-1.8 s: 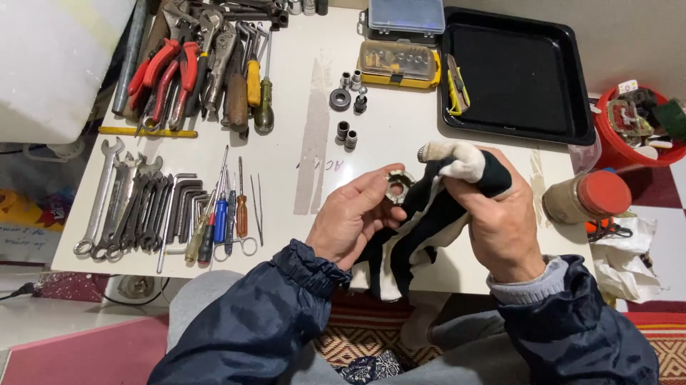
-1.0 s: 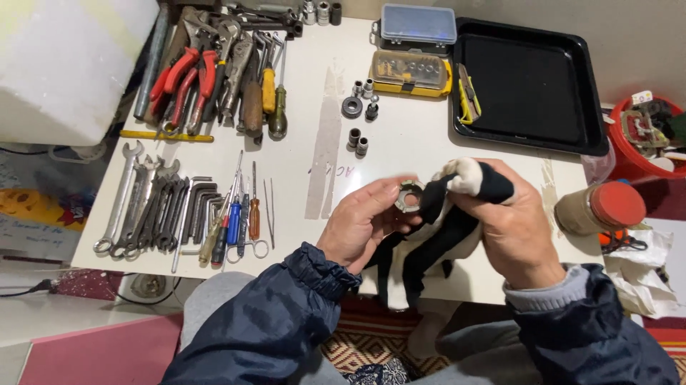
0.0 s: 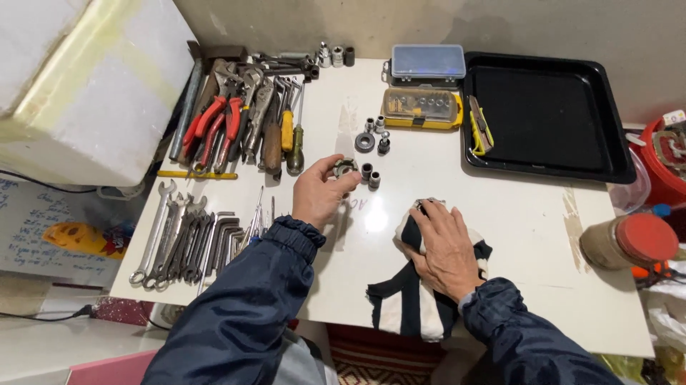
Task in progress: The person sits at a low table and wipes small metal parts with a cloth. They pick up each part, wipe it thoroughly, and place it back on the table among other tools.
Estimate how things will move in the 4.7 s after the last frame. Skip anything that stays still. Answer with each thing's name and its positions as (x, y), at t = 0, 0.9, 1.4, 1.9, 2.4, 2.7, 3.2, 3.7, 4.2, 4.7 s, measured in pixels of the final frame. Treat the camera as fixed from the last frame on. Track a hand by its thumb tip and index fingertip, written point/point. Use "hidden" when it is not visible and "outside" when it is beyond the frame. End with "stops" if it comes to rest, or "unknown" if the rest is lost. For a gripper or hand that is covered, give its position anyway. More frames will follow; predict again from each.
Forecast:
silver notched ring socket: (345, 169) (344, 99) (360, 93) (366, 83) stops
dark metal ring: (364, 142) (364, 142) (364, 142) (364, 142) (364, 142) (364, 142) (367, 140) (357, 135) (371, 198) (401, 218)
black and white striped cloth: (416, 283) (416, 283) (416, 283) (416, 283) (416, 283) (416, 283) (416, 283) (416, 283) (430, 269) (423, 261)
left hand: (358, 176)/(337, 158) (354, 102)/(336, 100) (367, 97)/(352, 98) (372, 86)/(359, 85) (373, 85)/(359, 85) (367, 91)/(354, 88) (379, 148)/(359, 137) (369, 140)/(352, 132) (389, 213)/(366, 192) (424, 243)/(400, 199)
right hand: (401, 243)/(411, 208) (396, 234)/(412, 206) (394, 234)/(411, 206) (394, 239)/(412, 208) (395, 238)/(412, 206) (396, 232)/(411, 204) (397, 233)/(413, 204) (395, 239)/(415, 201) (433, 188)/(438, 186) (433, 211)/(423, 202)

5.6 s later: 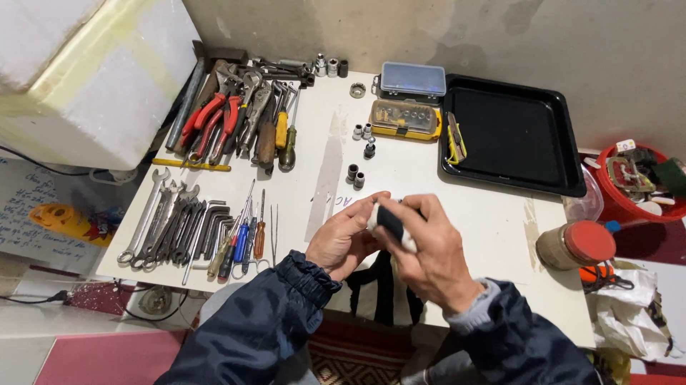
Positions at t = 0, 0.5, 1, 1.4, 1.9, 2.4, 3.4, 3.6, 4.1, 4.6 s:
dark metal ring: (382, 218) (384, 223) (371, 220) (353, 216) (356, 208) (356, 223) (351, 212) (358, 216) (357, 210) (360, 209)
black and white striped cloth: (388, 257) (393, 252) (384, 258) (373, 263) (365, 258) (370, 264) (367, 265) (373, 266) stops
left hand: (370, 202)/(385, 192) (374, 208)/(387, 203) (363, 203)/(378, 194) (343, 203)/(364, 201) (342, 200)/(360, 203) (348, 207)/(363, 205) (337, 205)/(353, 198) (345, 209)/(360, 198) (352, 219)/(354, 197) (357, 220)/(354, 191)
right hand: (379, 229)/(382, 204) (390, 193)/(393, 182) (380, 202)/(380, 192) (353, 227)/(358, 208) (346, 240)/(348, 224) (358, 224)/(361, 209) (350, 230)/(356, 214) (360, 218)/(365, 203) (364, 224)/(365, 208) (359, 225)/(363, 217)

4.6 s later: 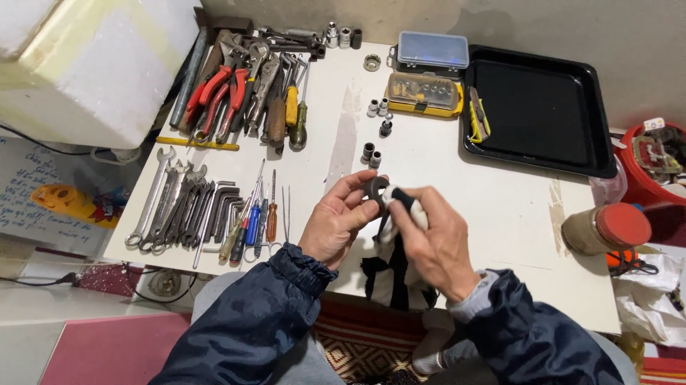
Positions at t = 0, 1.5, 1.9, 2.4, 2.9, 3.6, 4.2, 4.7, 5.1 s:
dark metal ring: (377, 190) (387, 209) (390, 210) (377, 205) (376, 223) (390, 210) (391, 211) stops
left hand: (378, 202)/(374, 171) (389, 213)/(389, 183) (390, 213)/(391, 182) (384, 203)/(383, 179) (374, 220)/(379, 216) (386, 221)/(390, 202) (387, 226)/(392, 201) stops
right hand: (382, 207)/(387, 198) (402, 187)/(404, 177) (403, 184)/(408, 174) (396, 192)/(388, 172) (381, 200)/(379, 182) (405, 188)/(393, 194) (407, 190)/(393, 199) (403, 193)/(395, 199) (400, 195)/(391, 200)

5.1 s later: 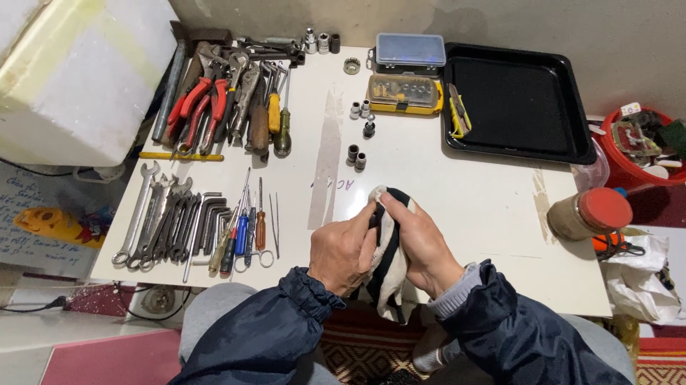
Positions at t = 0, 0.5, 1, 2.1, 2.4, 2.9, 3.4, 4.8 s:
black and white striped cloth: (389, 251) (384, 245) (381, 249) (384, 235) (392, 255) (392, 257) (390, 259) (383, 251)
left hand: (373, 229)/(377, 203) (368, 225)/(373, 202) (369, 225)/(376, 208) (377, 230)/(383, 223) (373, 229)/(384, 205) (380, 226)/(391, 209) (380, 222)/(382, 206) (378, 231)/(380, 220)
right hand: (383, 194)/(375, 200) (371, 204)/(378, 188) (377, 204)/(379, 199) (369, 220)/(379, 196) (395, 191)/(392, 207) (393, 195)/(385, 205) (393, 193)/(381, 197) (372, 208)/(379, 199)

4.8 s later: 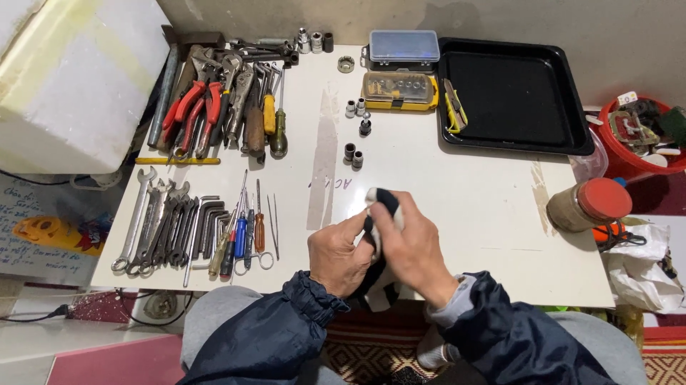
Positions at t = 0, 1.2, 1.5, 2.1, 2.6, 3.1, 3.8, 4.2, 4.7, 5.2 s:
dark metal ring: hidden hidden hidden (376, 218) (375, 221) (376, 220) (375, 222) (362, 207) (369, 217) (368, 213)
left hand: (376, 228)/(377, 217) (384, 227)/(386, 217) (379, 226)/(382, 218) (379, 224)/(378, 209) (379, 226)/(378, 212) (377, 225)/(379, 209) (382, 226)/(380, 216) (365, 203)/(365, 197) (365, 202)/(383, 214) (368, 209)/(383, 222)
right hand: (368, 205)/(375, 196) (373, 210)/(378, 195) (376, 204)/(375, 197) (390, 189)/(372, 196) (388, 199)/(377, 199) (391, 192)/(372, 199) (388, 199)/(377, 204) (399, 193)/(395, 181) (379, 200)/(381, 178) (368, 219)/(369, 193)

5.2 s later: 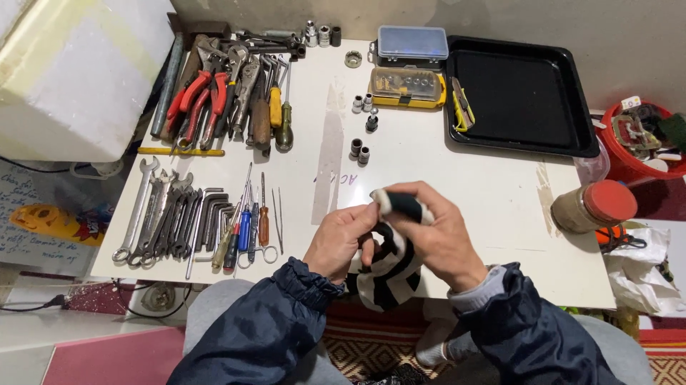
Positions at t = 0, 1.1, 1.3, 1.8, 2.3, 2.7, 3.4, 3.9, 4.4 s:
dark metal ring: (377, 210) (378, 204) (373, 204) (378, 207) (383, 209) (385, 219) (376, 211) (386, 217) (386, 226)
black and white striped cloth: (392, 251) (397, 248) (390, 250) (390, 252) (403, 261) (399, 261) (393, 250) (407, 262) (399, 259)
left hand: (377, 205)/(392, 219) (363, 196)/(378, 191) (365, 197)/(377, 186) (375, 203)/(377, 186) (397, 223)/(383, 193) (387, 206)/(384, 203) (371, 196)/(381, 211) (385, 212)/(388, 206) (385, 210)/(389, 223)
right hand: (378, 215)/(380, 189) (398, 203)/(404, 186) (384, 217)/(384, 194) (390, 220)/(387, 206) (395, 218)/(389, 211) (397, 230)/(387, 214) (387, 228)/(380, 214) (397, 229)/(399, 219) (385, 232)/(389, 227)

